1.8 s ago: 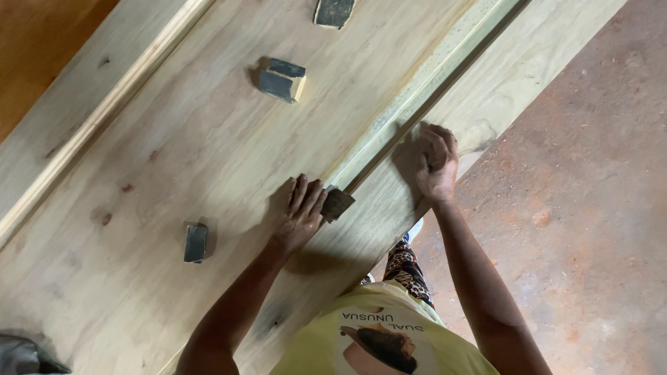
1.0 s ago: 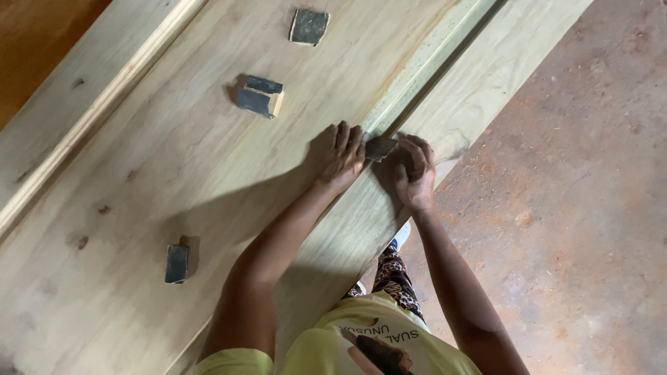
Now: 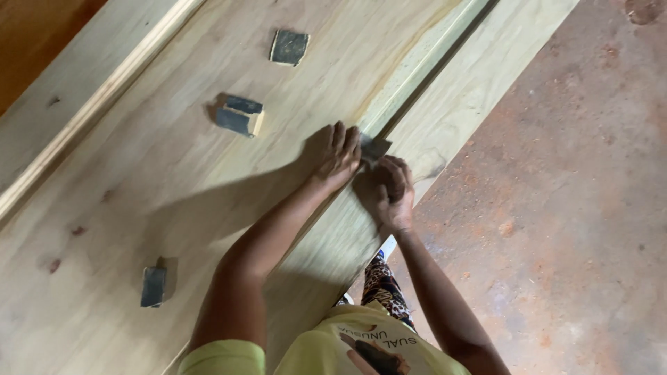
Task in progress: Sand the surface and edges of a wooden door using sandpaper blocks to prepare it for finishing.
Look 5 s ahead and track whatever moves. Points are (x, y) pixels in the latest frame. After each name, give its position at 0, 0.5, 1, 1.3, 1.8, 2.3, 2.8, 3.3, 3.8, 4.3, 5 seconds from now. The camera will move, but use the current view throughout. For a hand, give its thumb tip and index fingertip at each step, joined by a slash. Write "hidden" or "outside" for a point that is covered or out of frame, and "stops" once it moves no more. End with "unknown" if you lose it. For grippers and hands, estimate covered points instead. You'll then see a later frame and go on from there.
folded dark sandpaper piece: (373, 148) (335, 190) (241, 312) (240, 320) (243, 328) (240, 326) (252, 308) (301, 245) (304, 241) (314, 227) (347, 183)
left hand: (356, 152)/(356, 143) (324, 197)/(323, 181) (237, 322)/(233, 294) (234, 332)/(231, 306) (232, 333)/(233, 311) (231, 336)/(231, 310) (237, 313)/(245, 293) (284, 248)/(294, 229) (287, 244)/(296, 226) (294, 235)/(300, 216) (331, 191)/(335, 173)
right hand: (379, 186)/(377, 160) (383, 178)/(386, 158) (307, 206)/(332, 178) (301, 211)/(335, 187) (310, 212)/(340, 184) (301, 218)/(331, 187) (400, 169)/(424, 149) (399, 163)/(423, 143) stops

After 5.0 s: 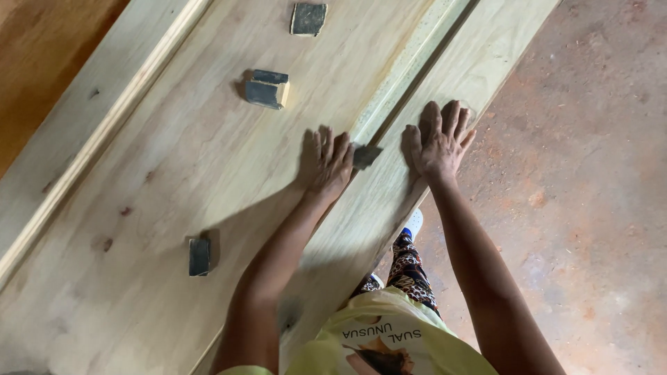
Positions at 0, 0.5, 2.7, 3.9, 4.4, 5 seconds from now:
folded dark sandpaper piece: (364, 156) (351, 179) (372, 155) (370, 169) (424, 94) (409, 121)
left hand: (347, 166)/(351, 147) (333, 187)/(336, 167) (339, 148)/(347, 143) (358, 168)/(360, 154) (412, 106)/(402, 88) (391, 125)/(388, 118)
right hand: (412, 126)/(436, 103) (413, 130)/(436, 108) (415, 134)/(439, 110) (420, 145)/(443, 122) (415, 148)/(439, 123) (415, 153)/(435, 129)

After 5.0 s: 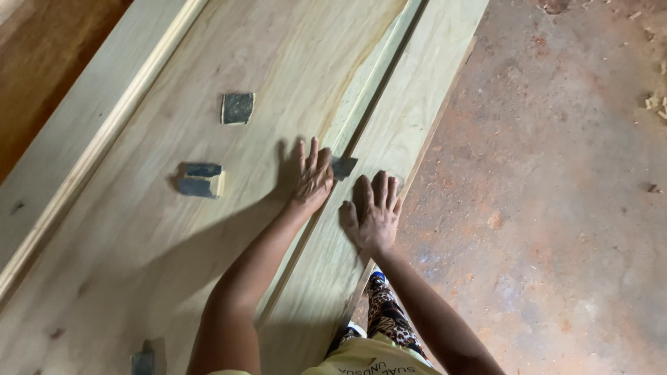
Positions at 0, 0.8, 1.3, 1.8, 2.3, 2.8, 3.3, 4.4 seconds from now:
folded dark sandpaper piece: (342, 168) (309, 219) (244, 360) (264, 314) (314, 213) (325, 179) (214, 342) outside
left hand: (326, 174)/(323, 168) (294, 224)/(295, 208) (230, 365)/(232, 342) (245, 309)/(249, 298) (296, 218)/(297, 207) (306, 183)/(302, 174) (220, 358)/(209, 328) outside
right hand: (348, 199)/(365, 174) (351, 191)/(371, 166) (354, 191)/(374, 165) (353, 191)/(373, 165) (348, 191)/(367, 165) (345, 192)/(363, 165) (273, 247)/(293, 211) (288, 228)/(314, 200)

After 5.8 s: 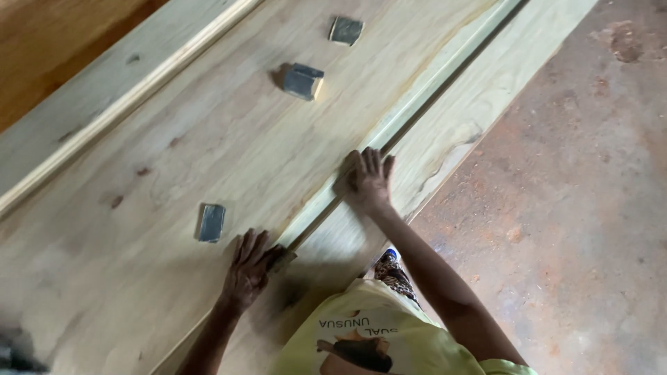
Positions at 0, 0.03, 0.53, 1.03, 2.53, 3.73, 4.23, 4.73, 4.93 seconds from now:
folded dark sandpaper piece: (279, 258) (281, 259) (279, 267) (327, 216) hidden hidden (347, 203) (339, 210) (331, 214)
left hand: (274, 272)/(281, 245) (272, 270)/(282, 245) (271, 266)/(279, 246) (321, 226)/(323, 200) unknown
right hand: (344, 181)/(361, 147) (349, 182)/(364, 148) (412, 146)/(423, 122) (415, 135)/(425, 111) (422, 155)/(431, 132) (445, 142)/(442, 125) (460, 129)/(461, 130) (451, 129)/(458, 109) (453, 124)/(458, 107)

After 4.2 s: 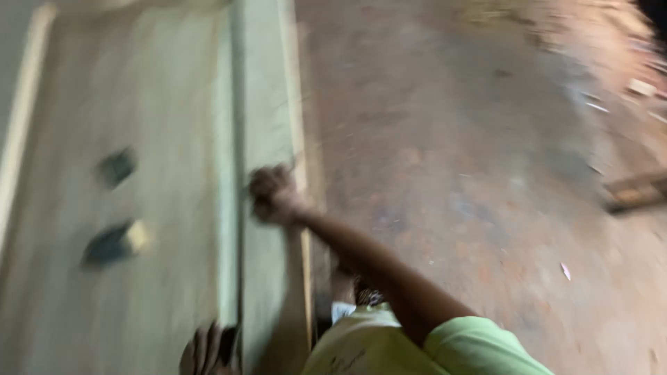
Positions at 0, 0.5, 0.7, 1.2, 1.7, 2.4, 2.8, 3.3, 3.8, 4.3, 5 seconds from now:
folded dark sandpaper piece: (229, 344) (218, 371) outside (222, 374) (228, 295) (211, 275) (213, 275) (223, 305) (230, 253) (228, 161) (243, 262)
left hand: (236, 358)/(231, 343) (230, 371)/outside (228, 368)/outside (222, 367)/outside (228, 298)/(223, 309) (223, 281)/(221, 294) (225, 277)/(218, 288) (228, 297)/(220, 308) (231, 254)/(223, 258) (233, 164)/(225, 165) (245, 256)/(242, 261)
right hand: (257, 204)/(260, 203) (254, 206)/(245, 187) (253, 200)/(246, 182) (256, 203)/(247, 184) (254, 206)/(244, 186) (249, 217)/(240, 197) (252, 215)/(243, 195) (254, 217)/(244, 197) (258, 218)/(247, 197) (258, 219)/(247, 197) (287, 114)/(299, 93)

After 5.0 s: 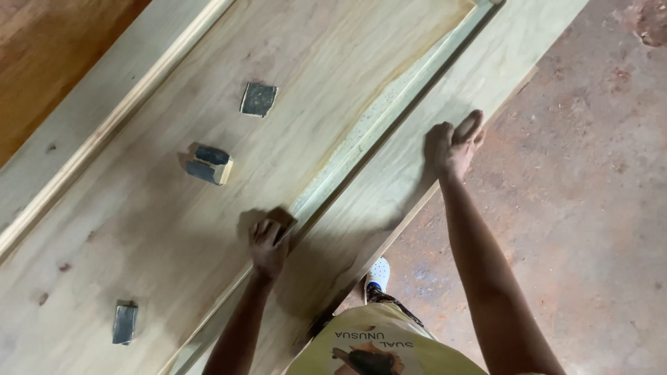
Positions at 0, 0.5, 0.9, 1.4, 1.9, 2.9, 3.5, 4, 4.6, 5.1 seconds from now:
folded dark sandpaper piece: (285, 230) (366, 132) (322, 195) (325, 204) (391, 118) (316, 201) (324, 193) (336, 192) (384, 133) (420, 72)
left hand: (291, 227)/(285, 227) (371, 134)/(363, 127) (332, 192)/(316, 187) (329, 206)/(320, 203) (396, 117)/(388, 113) (332, 196)/(327, 193) (331, 191)/(321, 186) (335, 196)/(330, 188) (383, 137)/(374, 138) (419, 83)/(411, 78)
right hand: (445, 129)/(478, 117) (444, 127)/(478, 113) (452, 130)/(486, 117) (460, 131)/(492, 119) (476, 129)/(512, 114) (475, 129)/(475, 114) (482, 104)/(525, 95) (497, 97)/(533, 89) (461, 125)/(505, 110) (446, 134)/(490, 122)

